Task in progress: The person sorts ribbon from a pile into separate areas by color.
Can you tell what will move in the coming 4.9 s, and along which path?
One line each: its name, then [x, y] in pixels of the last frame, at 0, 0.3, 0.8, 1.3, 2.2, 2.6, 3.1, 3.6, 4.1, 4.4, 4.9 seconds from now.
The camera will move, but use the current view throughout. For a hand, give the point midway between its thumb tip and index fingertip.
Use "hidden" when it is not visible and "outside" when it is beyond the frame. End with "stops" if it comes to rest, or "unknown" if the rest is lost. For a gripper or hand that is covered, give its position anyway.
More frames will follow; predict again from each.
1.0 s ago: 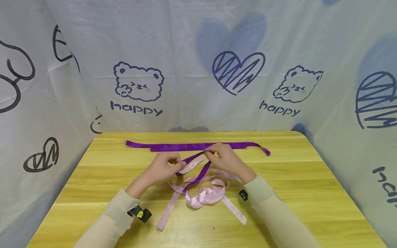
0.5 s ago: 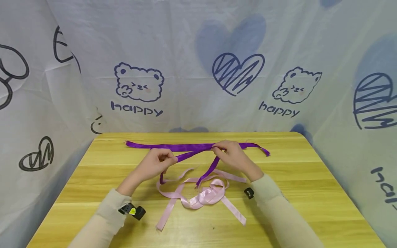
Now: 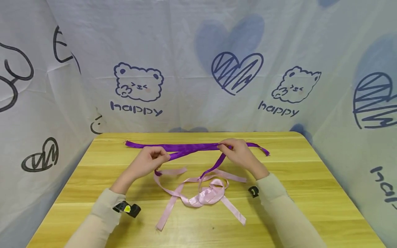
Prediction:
left hand: [169, 159] [164, 160] [156, 158] [150, 154] [146, 152] [147, 153] [149, 152] stops
right hand: [216, 146] [221, 145] [226, 144] [233, 145] [241, 150] stops

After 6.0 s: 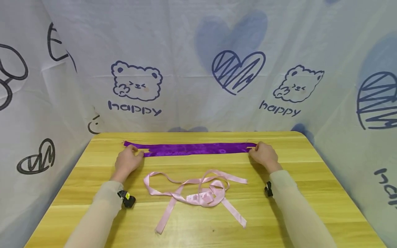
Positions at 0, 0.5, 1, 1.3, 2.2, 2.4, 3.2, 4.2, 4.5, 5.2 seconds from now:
long pink satin ribbon: [215, 196] [215, 196] [215, 196] [215, 196] [202, 185] [203, 186] [201, 183] [189, 177] [189, 175] [189, 167]
left hand: [142, 149] [140, 147] [161, 151] [180, 163] [198, 177] [200, 179] [196, 187] [175, 186] [169, 184] [153, 175]
right hand: [250, 150] [248, 147] [222, 155] [212, 163] [203, 179] [201, 180] [203, 179] [222, 162] [226, 161] [233, 161]

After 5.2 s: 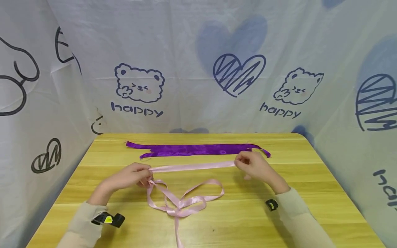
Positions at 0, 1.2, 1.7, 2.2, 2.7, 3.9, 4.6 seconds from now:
long pink satin ribbon: [189, 167] [194, 165] [195, 168] [195, 175] [195, 175] [194, 180] [196, 183]
left hand: [154, 174] [142, 167] [138, 165] [135, 166] [133, 172] [129, 179] [140, 162]
right hand: [232, 162] [243, 161] [252, 160] [253, 163] [254, 175] [261, 173] [237, 159]

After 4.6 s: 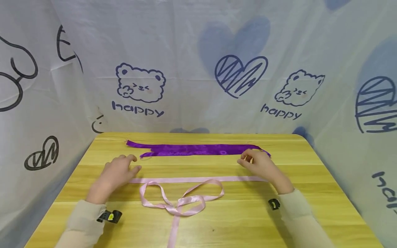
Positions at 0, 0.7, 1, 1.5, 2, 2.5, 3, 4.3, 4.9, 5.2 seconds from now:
pink satin ribbon: [203, 183] [203, 183] [203, 183] [205, 187] [204, 187] [203, 188] [200, 189] [192, 181] [195, 179] [202, 190]
left hand: [141, 162] [182, 175] [189, 182] [194, 192] [193, 193] [189, 196] [176, 200] [165, 204] [151, 187] [163, 196]
right hand: [237, 160] [218, 175] [215, 179] [214, 183] [213, 185] [216, 179] [224, 177] [237, 175] [243, 172] [245, 171]

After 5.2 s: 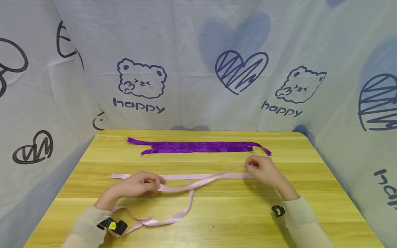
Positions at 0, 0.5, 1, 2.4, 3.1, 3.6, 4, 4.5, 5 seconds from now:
pink satin ribbon: [200, 183] [209, 187] [200, 185] [195, 180] stops
left hand: [159, 185] [184, 201] [164, 191] [139, 179] [142, 183] [142, 180] [137, 180] [140, 178] [151, 195]
right hand: [241, 165] [242, 166] [245, 166] [248, 175] [251, 177] [252, 175] [252, 174] [241, 165] [216, 174]

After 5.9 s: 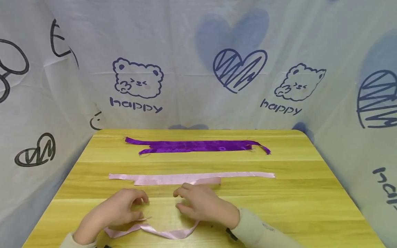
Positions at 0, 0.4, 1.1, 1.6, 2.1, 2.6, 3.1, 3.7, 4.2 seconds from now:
left hand: [148, 206] [148, 207] [145, 205] [143, 206] [146, 210] [144, 215] [144, 216] [145, 214] [149, 207]
right hand: [177, 196] [202, 180] [250, 172] [264, 164] [218, 171] [185, 188] [165, 198] [152, 205] [150, 203]

